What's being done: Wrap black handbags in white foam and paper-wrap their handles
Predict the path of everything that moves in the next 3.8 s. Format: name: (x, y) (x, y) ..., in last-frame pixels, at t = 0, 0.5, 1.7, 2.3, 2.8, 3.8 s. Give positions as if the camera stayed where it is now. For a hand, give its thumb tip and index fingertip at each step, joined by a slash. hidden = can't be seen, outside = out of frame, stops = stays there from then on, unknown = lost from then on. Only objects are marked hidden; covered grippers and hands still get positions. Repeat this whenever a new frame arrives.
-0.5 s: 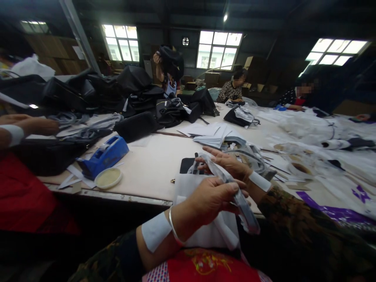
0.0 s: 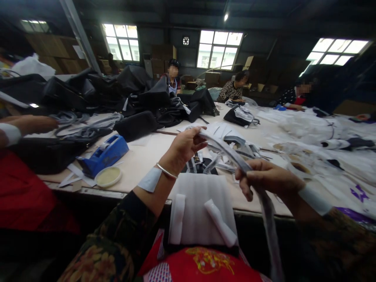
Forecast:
plastic-wrapped black handbag strap: (234, 155) (215, 142) (193, 156) (198, 151) (203, 159) (188, 158)
left hand: (203, 128)/(208, 130) (227, 166)/(226, 172) (197, 150)/(197, 154) (206, 167)/(209, 173) (205, 186)/(201, 186) (200, 185)/(201, 188)
right hand: (247, 174)/(235, 178) (220, 139)/(211, 145) (205, 190)/(201, 191) (202, 180)/(205, 190) (206, 182)/(204, 185) (200, 190)/(197, 195)

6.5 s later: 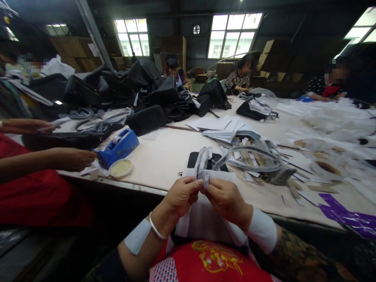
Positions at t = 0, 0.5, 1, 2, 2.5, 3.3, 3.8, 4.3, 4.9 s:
plastic-wrapped black handbag strap: (203, 167) (203, 170) (202, 172) (202, 178) (204, 179) (204, 183) (202, 187) (202, 189) (199, 190)
folded white foam strip: (183, 226) (183, 226) (183, 226) (183, 226) (188, 209) (194, 207) (195, 209) (197, 210) (191, 215)
left hand: (204, 182)/(200, 188) (207, 190)/(200, 196) (206, 185)/(206, 188) (205, 190)/(205, 194) (193, 205)/(186, 204) (194, 209)/(193, 207) (196, 207)/(193, 207) (194, 210)/(197, 209) (187, 224)/(192, 221)
right hand: (204, 192)/(205, 198) (201, 184)/(209, 191) (206, 177)/(209, 187) (203, 174)/(209, 180) (204, 178)/(209, 183) (199, 191)/(205, 198) (200, 203)/(202, 212) (200, 218)/(198, 216) (199, 218)/(199, 223)

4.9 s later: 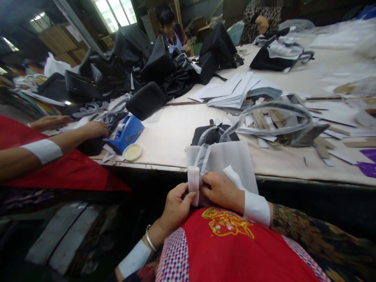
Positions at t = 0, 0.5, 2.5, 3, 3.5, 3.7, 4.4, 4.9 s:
folded white foam strip: (193, 185) (194, 182) hidden hidden hidden (199, 175) stops
brown and white paper strip: hidden hidden hidden (272, 138) (277, 146) (284, 151) (289, 145) (274, 143)
left hand: (193, 192)/(197, 189) (196, 187)/(198, 177) unknown
right hand: (205, 187)/(205, 191) (201, 190)/(198, 194) (300, 146)/(292, 147) (271, 138)/(272, 139) (292, 153)/(293, 156) (297, 163)/(299, 162) (280, 142)/(281, 145) (272, 138)/(273, 142)

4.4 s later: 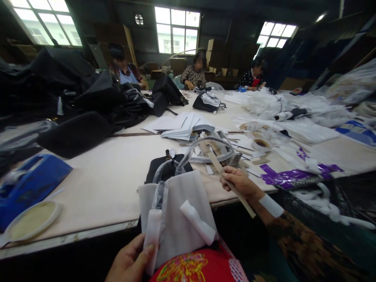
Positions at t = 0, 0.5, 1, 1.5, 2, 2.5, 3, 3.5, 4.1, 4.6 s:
plastic-wrapped black handbag strap: (159, 202) (159, 203) (158, 202) (158, 204) (156, 207) (157, 208) (155, 209) (154, 210) (153, 213) (154, 217)
folded white foam strip: (152, 237) (152, 239) (152, 239) (152, 238) (146, 240) (149, 241) (154, 239) (152, 240) (152, 245) (165, 240)
brown and white paper strip: (226, 175) (217, 176) (225, 184) outside (175, 246) (160, 241) (143, 245) (135, 249) (133, 257) (141, 259)
left hand: (155, 242)/(159, 234) (155, 243)/(159, 237) (154, 244)/(160, 236) (154, 250)/(159, 244) (149, 249)/(154, 247) (150, 250)/(147, 229) (153, 256)/(149, 234) (150, 256)/(144, 240) (155, 256)/(145, 242) outside/(153, 255)
right hand: (221, 174)/(222, 176) (214, 173)/(216, 175) (223, 172)/(221, 176) outside (172, 250)/(175, 255) (159, 242)/(152, 251) (160, 246)/(161, 256) (150, 260)/(144, 253) (139, 261)/(142, 256) (157, 254)/(155, 255)

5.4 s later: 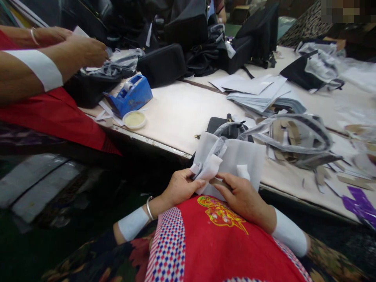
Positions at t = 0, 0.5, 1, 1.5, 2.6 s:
plastic-wrapped black handbag strap: (216, 152) (214, 150) (198, 173) (196, 174) hidden
left hand: (206, 182)/(204, 175) (205, 181)/(203, 181) stops
right hand: (216, 186)/(210, 180) (201, 179)/(202, 182) (200, 174)/(196, 177) (199, 173)/(200, 176) (196, 175)/(199, 179)

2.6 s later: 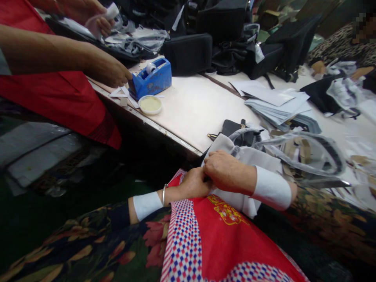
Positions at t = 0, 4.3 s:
brown and white paper strip: (205, 164) (221, 174)
left hand: (214, 183)/(213, 183) (227, 180)/(221, 183)
right hand: (209, 173)/(211, 177) (264, 177)/(259, 181)

